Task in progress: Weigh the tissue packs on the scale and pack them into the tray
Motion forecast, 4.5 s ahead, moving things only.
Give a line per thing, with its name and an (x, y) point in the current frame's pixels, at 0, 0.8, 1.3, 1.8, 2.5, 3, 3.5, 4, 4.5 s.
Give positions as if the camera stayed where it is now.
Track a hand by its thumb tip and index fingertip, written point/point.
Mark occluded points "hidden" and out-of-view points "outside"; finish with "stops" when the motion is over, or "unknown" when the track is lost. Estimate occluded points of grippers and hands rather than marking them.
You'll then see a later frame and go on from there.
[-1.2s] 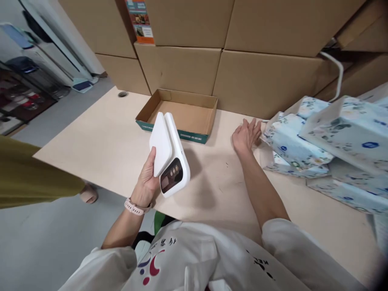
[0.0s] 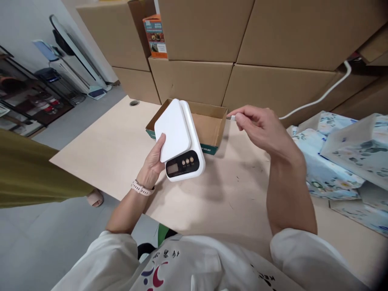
white digital kitchen scale: (179, 140) (210, 135) (210, 136) (218, 161) (245, 191) (245, 198) stops
white charging cable: (315, 102) outside outside (329, 113) (315, 142) stops
floral blue tissue pack: (361, 150) (361, 150) (361, 150) (361, 150) (361, 150) (361, 150) outside (260, 172) (260, 173)
left hand: (166, 136)/(171, 133) (199, 123)/(202, 124) (200, 124)/(200, 123) (209, 145)/(211, 145) (239, 174)/(236, 175) (335, 128)/(336, 118) (318, 137)/(348, 134) (238, 174)/(241, 162) (212, 162)/(222, 152)
right hand: (236, 115)/(227, 121) (266, 149)/(254, 156) (275, 148)/(258, 156) (249, 150)/(241, 155) (275, 185)/(260, 176) outside outside (282, 202)/(286, 176) (318, 204)/(292, 187)

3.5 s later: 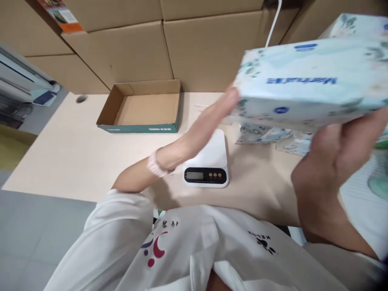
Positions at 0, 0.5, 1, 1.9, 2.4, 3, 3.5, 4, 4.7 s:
floral blue tissue pack: (309, 85) (211, 136) (209, 137) (209, 137) (209, 137) (203, 132) (126, 90) (128, 96) (128, 96)
floral blue tissue pack: (256, 110) (256, 110) (256, 110) (256, 110) (256, 110) (256, 110) (256, 110) (256, 110) (209, 125)
left hand: (228, 87)/(257, 78) (184, 144)/(193, 132) (159, 140)/(175, 127) (153, 138)/(173, 127) (154, 138)/(175, 127) (168, 149)/(183, 130) (113, 85)/(107, 81) (172, 71)/(175, 68) (180, 124)/(203, 124)
right hand: (325, 128)/(369, 75) (227, 156)/(233, 133) (254, 149)/(239, 141) (289, 159)/(262, 131) (283, 152)/(256, 140) (230, 153)/(230, 131) (146, 114)/(142, 90) (313, 123)/(313, 106) (230, 154)/(237, 121)

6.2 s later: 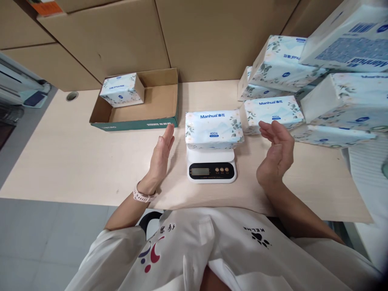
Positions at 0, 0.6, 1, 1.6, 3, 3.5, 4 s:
floral blue tissue pack: (214, 129) (214, 129) (214, 129) (213, 130) (151, 84) stops
floral blue tissue pack: (273, 112) (273, 112) (273, 112) (273, 112) (273, 112) (269, 110) (275, 84)
left hand: (160, 133)/(175, 121) (161, 135)/(175, 122) (162, 135)/(177, 123) (172, 143)/(183, 127) (226, 91)/(227, 95) unknown
right hand: (272, 147)/(271, 122) (267, 148)/(267, 123) (275, 146)/(275, 121) (252, 139)/(239, 130) (282, 126)/(284, 112) (271, 129)/(296, 114) (277, 113)/(296, 93)

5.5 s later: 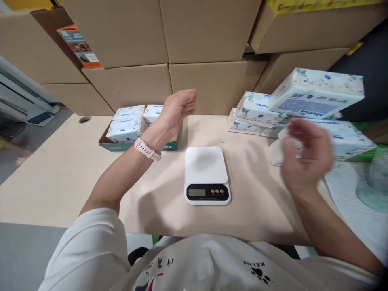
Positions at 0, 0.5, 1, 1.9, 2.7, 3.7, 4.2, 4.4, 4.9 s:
floral blue tissue pack: (316, 94) (264, 119) (221, 141) (210, 150) (207, 154) stops

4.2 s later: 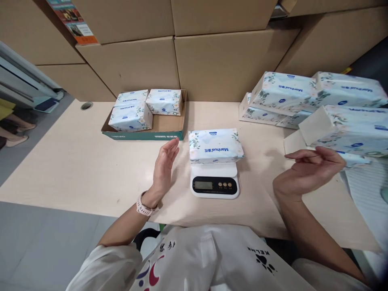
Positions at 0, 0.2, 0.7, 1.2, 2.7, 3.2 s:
floral blue tissue pack: (216, 145) (216, 145) (215, 146) (159, 100) (161, 116) (161, 116)
floral blue tissue pack: (347, 129) (347, 129) (347, 129) (347, 129) hidden (219, 148)
left hand: (164, 149)/(175, 141) (164, 150)/(176, 142) (181, 157)/(191, 143) (135, 94)/(146, 94) unknown
right hand: (333, 166)/(314, 153) outside/(356, 156) (254, 152)/(241, 143) (175, 97)/(177, 93) unknown

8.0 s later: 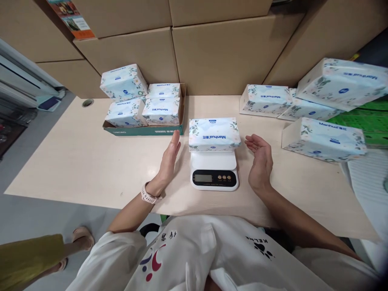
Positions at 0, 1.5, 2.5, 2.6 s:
left hand: (171, 141)/(177, 127) (180, 147)/(188, 133) (185, 150)/(189, 133) (186, 150)/(188, 133)
right hand: (262, 148)/(251, 137) (251, 151)/(241, 139) (244, 152)/(237, 139) (244, 152)/(237, 139)

